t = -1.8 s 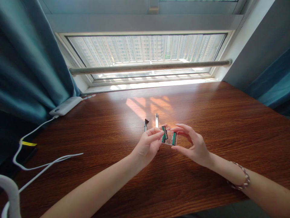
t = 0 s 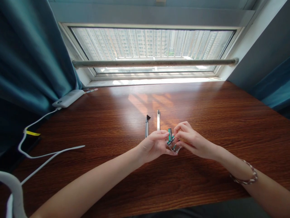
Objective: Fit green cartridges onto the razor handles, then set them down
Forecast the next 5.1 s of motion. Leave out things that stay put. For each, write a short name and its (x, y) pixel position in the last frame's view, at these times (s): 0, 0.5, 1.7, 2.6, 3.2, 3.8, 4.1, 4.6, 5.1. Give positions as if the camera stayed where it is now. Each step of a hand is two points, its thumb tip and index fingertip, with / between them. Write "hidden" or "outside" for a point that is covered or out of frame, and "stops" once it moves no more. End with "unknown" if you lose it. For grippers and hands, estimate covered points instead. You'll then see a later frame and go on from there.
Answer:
green and black razor cartridge: (170, 135) (169, 133) (162, 123) (156, 118) (163, 122) stops
clear plastic cartridge case: (174, 145) (174, 143) (190, 116) stops
white toothbrush: (159, 122) (159, 122) (159, 122) (160, 125) (181, 124) (179, 121) (178, 124) (178, 124) (178, 121)
left hand: (169, 135)/(174, 136) (168, 132)/(174, 133) (162, 123)/(162, 116) (160, 125)/(158, 113) (166, 131)/(163, 117) (167, 130)/(165, 117) stops
right hand: (178, 143)/(176, 145) (176, 141)/(173, 137) (188, 116)/(196, 106) (164, 126)/(163, 126) (187, 127)/(184, 124) (186, 125)/(183, 124) (186, 128)/(182, 126) stops

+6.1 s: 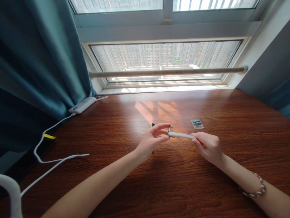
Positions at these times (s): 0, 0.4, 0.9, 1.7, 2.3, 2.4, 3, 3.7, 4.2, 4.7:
green and black razor cartridge: (169, 130) (170, 134) (171, 134) (171, 136) (168, 136) (168, 136) (170, 140) (180, 150) (177, 147) (170, 136)
white toothbrush: (184, 136) (183, 133) (185, 130) (186, 132) (185, 134) (184, 135) (191, 133) (189, 145) (186, 142) (185, 132)
left hand: (171, 138)/(171, 127) (172, 141)/(171, 129) (172, 140)/(170, 129) (173, 141)/(175, 137) (171, 141)/(170, 137) (171, 141)/(171, 137) (176, 146)/(176, 140) (180, 154)/(183, 149) (178, 153)/(181, 149) (173, 140)/(174, 138)
right hand: (194, 139)/(191, 137) (193, 139)/(191, 137) (193, 137)/(192, 135) (194, 138)/(192, 135) (194, 139)/(191, 136) (194, 139)/(191, 136) (187, 144)/(186, 142) (185, 154)/(185, 155) (188, 149)/(184, 147) (191, 138)/(190, 137)

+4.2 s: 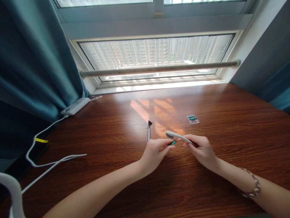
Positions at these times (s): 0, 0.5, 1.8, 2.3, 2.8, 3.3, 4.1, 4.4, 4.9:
green and black razor cartridge: (173, 143) (165, 132) (165, 134) (167, 135) (168, 131) (167, 133) (165, 131) (165, 130) (163, 128)
white toothbrush: (182, 137) (180, 128) (179, 130) (179, 132) (180, 133) (179, 135) (181, 127) (178, 134) (179, 134)
left hand: (174, 148)/(177, 144) (168, 137)/(170, 135) (168, 140)/(162, 123) (170, 142)/(165, 124) (169, 138)/(169, 125) (170, 144)/(167, 124) (168, 140)/(166, 124) (168, 139)/(166, 124) (168, 137)/(166, 125)
right hand: (183, 144)/(180, 142) (187, 133)/(186, 132) (187, 134)/(187, 132) (187, 135)/(186, 132) (187, 136)/(185, 134) (188, 137)/(185, 135) (188, 134)/(187, 132) (187, 137)/(186, 135) (187, 136)/(187, 134)

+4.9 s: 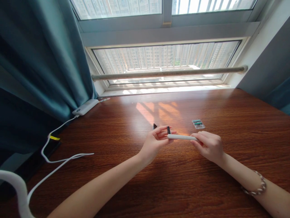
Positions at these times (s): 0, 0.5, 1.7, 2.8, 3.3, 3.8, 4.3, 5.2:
green and black razor cartridge: (169, 131) (167, 131) (173, 136) (177, 152) (171, 136) (169, 134) stops
white toothbrush: (184, 137) (185, 131) (186, 129) (185, 149) (185, 131) (185, 133) (183, 135) (184, 137)
left hand: (174, 141)/(172, 128) (169, 134)/(171, 131) (174, 141)/(173, 136) (183, 153)/(184, 150) (172, 139)/(173, 136) (171, 137)/(171, 134) (171, 138)/(171, 131) (172, 142)/(168, 127)
right hand: (192, 140)/(191, 138) (193, 137)/(192, 136) (193, 136)/(191, 138) (187, 152)/(184, 148) (194, 136)/(192, 135) (194, 137)/(192, 136) (193, 139)/(191, 137) (192, 139)/(191, 140)

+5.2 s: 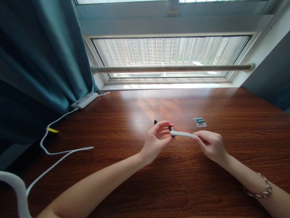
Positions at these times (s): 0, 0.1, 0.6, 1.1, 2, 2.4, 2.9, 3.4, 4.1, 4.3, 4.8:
green and black razor cartridge: (171, 131) (172, 133) (172, 133) (172, 132) (172, 131) (173, 129) (172, 130) (172, 132) (171, 126) (171, 127) (169, 124)
white toothbrush: (186, 134) (186, 132) (186, 134) (187, 128) (186, 131) (185, 133) (186, 128) (186, 129) (188, 126) stops
left hand: (175, 140)/(171, 124) (175, 140)/(171, 124) (176, 141)/(171, 125) (175, 139)/(172, 125) (175, 138)/(173, 125) (174, 137)/(172, 125) (175, 138)/(172, 125) (175, 140)/(171, 124) (171, 130)/(173, 123) (170, 130)/(173, 124) (166, 126)/(170, 123)
right hand: (195, 137)/(193, 138) (195, 137)/(194, 136) (195, 137)/(196, 136) (196, 135)/(196, 134) (195, 136)/(195, 135) (196, 136)/(195, 137) (196, 135)/(196, 135) stops

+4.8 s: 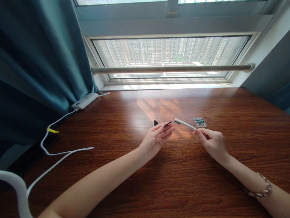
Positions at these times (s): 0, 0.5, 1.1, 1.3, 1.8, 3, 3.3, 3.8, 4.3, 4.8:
green and black razor cartridge: (168, 124) (170, 128) (172, 132) (172, 133) (173, 135) (168, 132) (167, 131) (161, 127) (168, 131) (176, 140)
white toothbrush: (188, 125) (185, 130) (186, 128) (186, 131) (185, 129) (182, 134) (183, 133) (185, 131) (186, 128) (191, 127)
left hand: (166, 126)/(170, 124) (173, 135)/(173, 128) (175, 137)/(175, 131) (175, 138)/(175, 132) (173, 134)/(177, 134) (173, 135)/(172, 133) (173, 135)/(171, 132) (168, 129)/(166, 129) (172, 133)/(171, 132) (181, 146)/(180, 144)
right hand: (196, 132)/(195, 134) (194, 136)/(193, 137) (195, 134)/(194, 136) (195, 135)/(193, 136) (195, 135)/(193, 135) (192, 139)/(189, 138) (194, 138)/(191, 136) (195, 137)/(192, 135) (189, 136)/(186, 132) (196, 132)/(191, 127)

